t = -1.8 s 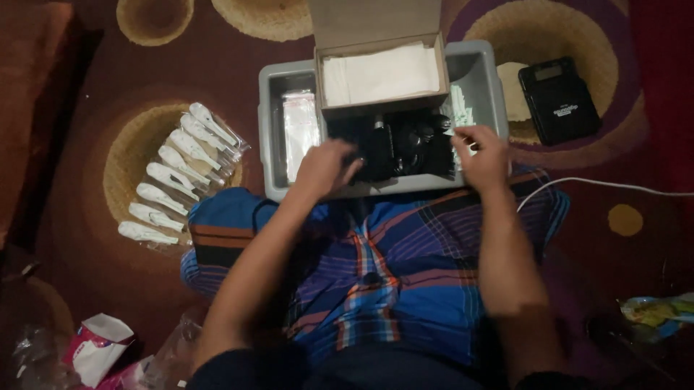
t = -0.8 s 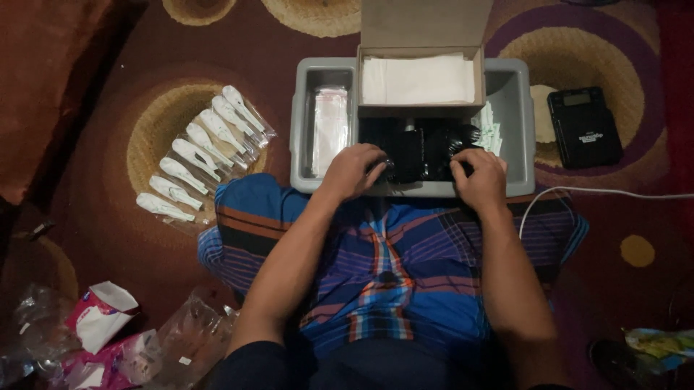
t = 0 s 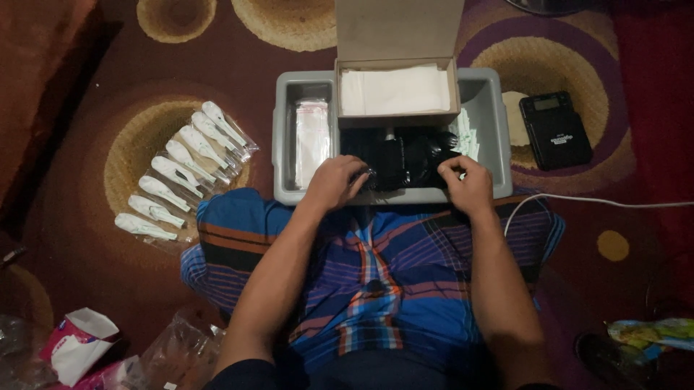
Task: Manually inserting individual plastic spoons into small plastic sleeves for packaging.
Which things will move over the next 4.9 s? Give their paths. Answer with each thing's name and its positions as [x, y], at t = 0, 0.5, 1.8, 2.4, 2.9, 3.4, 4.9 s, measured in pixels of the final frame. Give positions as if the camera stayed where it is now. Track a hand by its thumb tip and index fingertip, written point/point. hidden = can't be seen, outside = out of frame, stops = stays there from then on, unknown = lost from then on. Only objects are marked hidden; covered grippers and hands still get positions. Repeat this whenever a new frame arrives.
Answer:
black plastic spork: hidden hidden [416, 172] [445, 158] [434, 162] [437, 159] [405, 174]
white paper napkin: [395, 90] [395, 90] [395, 90] [395, 90] [393, 77] [370, 94] [423, 158]
left hand: [365, 175]/[365, 170] [366, 173]/[367, 165] [407, 193]/[406, 180] [366, 92]/[351, 92] [357, 69]/[355, 71] [374, 119]/[383, 103] [405, 162]/[430, 126]
right hand: [439, 169]/[442, 167] [465, 162]/[466, 160] [408, 181]/[408, 177] [438, 163]/[442, 160] [431, 163]/[434, 161] [439, 163]/[441, 155] [413, 184]/[418, 170]

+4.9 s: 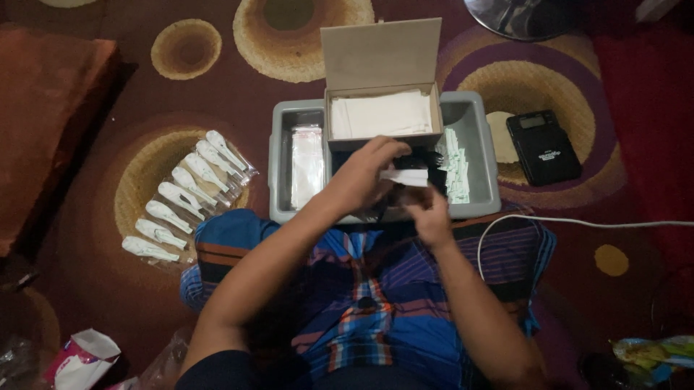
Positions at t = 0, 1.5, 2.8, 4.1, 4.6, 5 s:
black plastic spork: [395, 195] [393, 203] [385, 211] [384, 212] [385, 206] [387, 213]
white paper napkin: [406, 178] [392, 208] [388, 199] [382, 189] [389, 195] [400, 198]
left hand: [390, 182]/[409, 148] [390, 179]/[388, 171] [391, 164]/[394, 155] [382, 151]/[384, 141] [398, 165]/[401, 155] [404, 209]/[400, 204]
right hand: [403, 205]/[407, 190] [378, 219]/[387, 214] [378, 226]/[383, 218] [374, 232]/[386, 216] [378, 230]/[386, 209] [381, 214]/[387, 203]

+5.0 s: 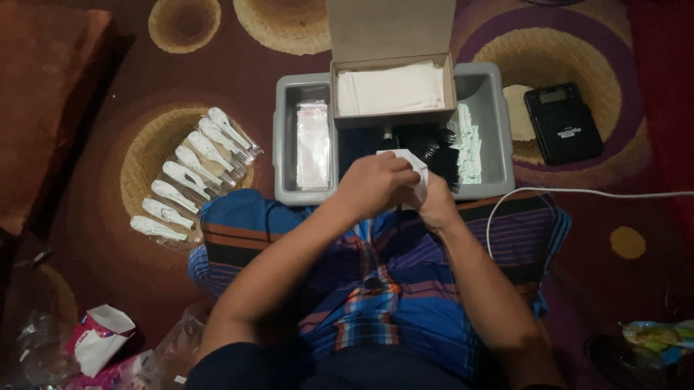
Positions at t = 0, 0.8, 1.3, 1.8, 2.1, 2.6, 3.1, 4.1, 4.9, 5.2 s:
black plastic spork: [395, 191] [399, 203] [402, 199] [400, 181] [398, 179] [398, 178] [391, 187] [382, 192] stops
white paper napkin: [410, 175] [403, 176] [409, 171] [404, 167] [402, 167] [401, 167] [390, 173] [379, 184] stops
left hand: [414, 188]/[410, 182] [368, 177]/[363, 168] [405, 221]/[401, 216] [397, 209]/[391, 205] [395, 208]/[389, 202] [400, 211]/[385, 204] [373, 164]/[360, 149] [375, 173]/[361, 158] [375, 173]/[359, 157] [360, 163]/[353, 157]
right hand: [390, 192]/[396, 180] [396, 199]/[405, 175] [399, 195]/[411, 169] [385, 194]/[401, 182] [385, 194]/[400, 183] [385, 195]/[402, 185] [380, 204]/[394, 193] [377, 212]/[388, 188] [376, 212]/[377, 177] [378, 209]/[380, 177]

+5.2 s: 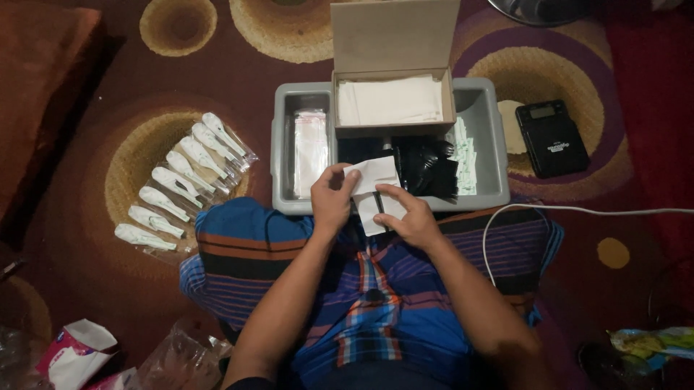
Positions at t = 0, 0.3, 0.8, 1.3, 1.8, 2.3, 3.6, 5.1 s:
black plastic spork: [378, 202] [378, 202] [375, 204] [377, 204] [376, 205] [375, 205] [383, 219] [364, 196]
white paper napkin: [375, 191] [378, 191] [377, 192] [379, 192] [379, 195] [377, 197] [382, 206] [359, 188]
left hand: [358, 174]/[350, 168] [359, 176]/[354, 172] [368, 182]/[366, 176] [367, 182]/[368, 172] [367, 183]/[351, 159] [365, 183]/[359, 175] [379, 197]/[375, 186] [344, 167]/[341, 165]
right hand: [375, 221]/[377, 188] [375, 219]/[377, 188] [373, 221]/[374, 192] [373, 221]/[373, 191] [373, 223]/[375, 190] [375, 232]/[382, 186] [387, 206]/[386, 197] [385, 206]/[384, 198]

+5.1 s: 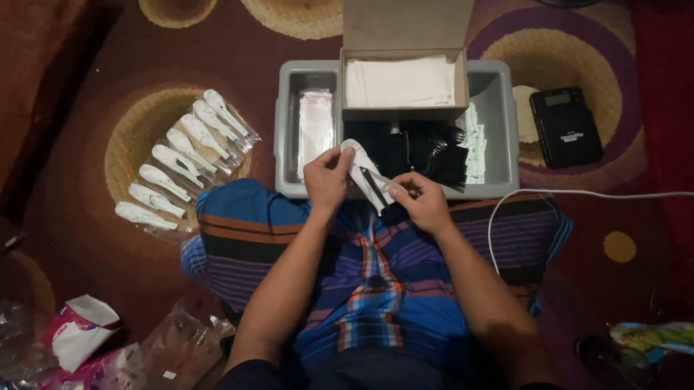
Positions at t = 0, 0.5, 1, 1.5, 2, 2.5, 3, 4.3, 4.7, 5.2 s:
black plastic spork: [371, 182] [367, 178] [365, 179] [369, 190] [372, 195] [405, 164] hidden hidden hidden hidden
white paper napkin: [367, 173] [363, 171] [362, 171] [365, 181] [372, 188] [411, 153] [415, 153] [416, 153] [420, 151] [423, 151]
left hand: [352, 151]/[348, 149] [346, 148]/[341, 143] [348, 148]/[344, 144] [360, 155]/[357, 151] [371, 164]/[369, 158] [393, 186]/[383, 167] [392, 189]/[398, 185] [394, 194]/[394, 190] [396, 193]/[398, 186] [397, 191]/[396, 183]
right hand: [392, 193]/[392, 184] [393, 191]/[392, 192] [381, 206]/[388, 206] [379, 224]/[378, 171] [378, 230]/[372, 179] [399, 197]/[417, 142] [396, 195]/[422, 143] [400, 202]/[421, 143] [405, 183]/[425, 141] [404, 182]/[429, 142]

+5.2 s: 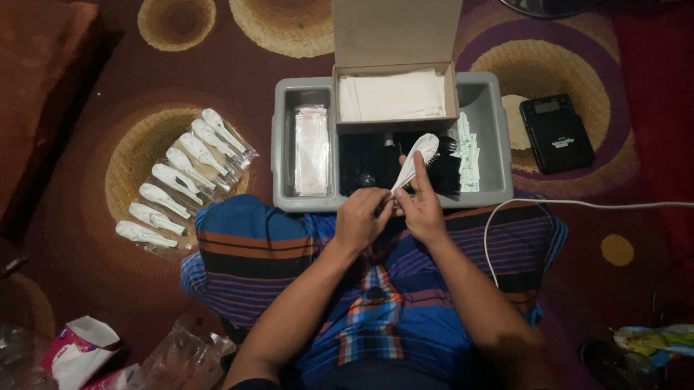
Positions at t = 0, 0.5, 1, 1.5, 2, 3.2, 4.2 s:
white paper napkin: [415, 160] [418, 158] [422, 160] [426, 159] [432, 156] [502, 150] [525, 160]
left hand: [391, 201]/[390, 192] [390, 199]/[391, 192] [391, 201]/[393, 197] [392, 200]/[392, 200] [396, 203]/[393, 200] [370, 183]/[366, 177] [306, 170]/[310, 169]
right hand: [398, 191]/[421, 151] [398, 190]/[425, 149] [399, 191]/[430, 150] [400, 190]/[435, 147] [405, 189]/[443, 145] [473, 171]/[522, 142] [492, 182]/[538, 150]

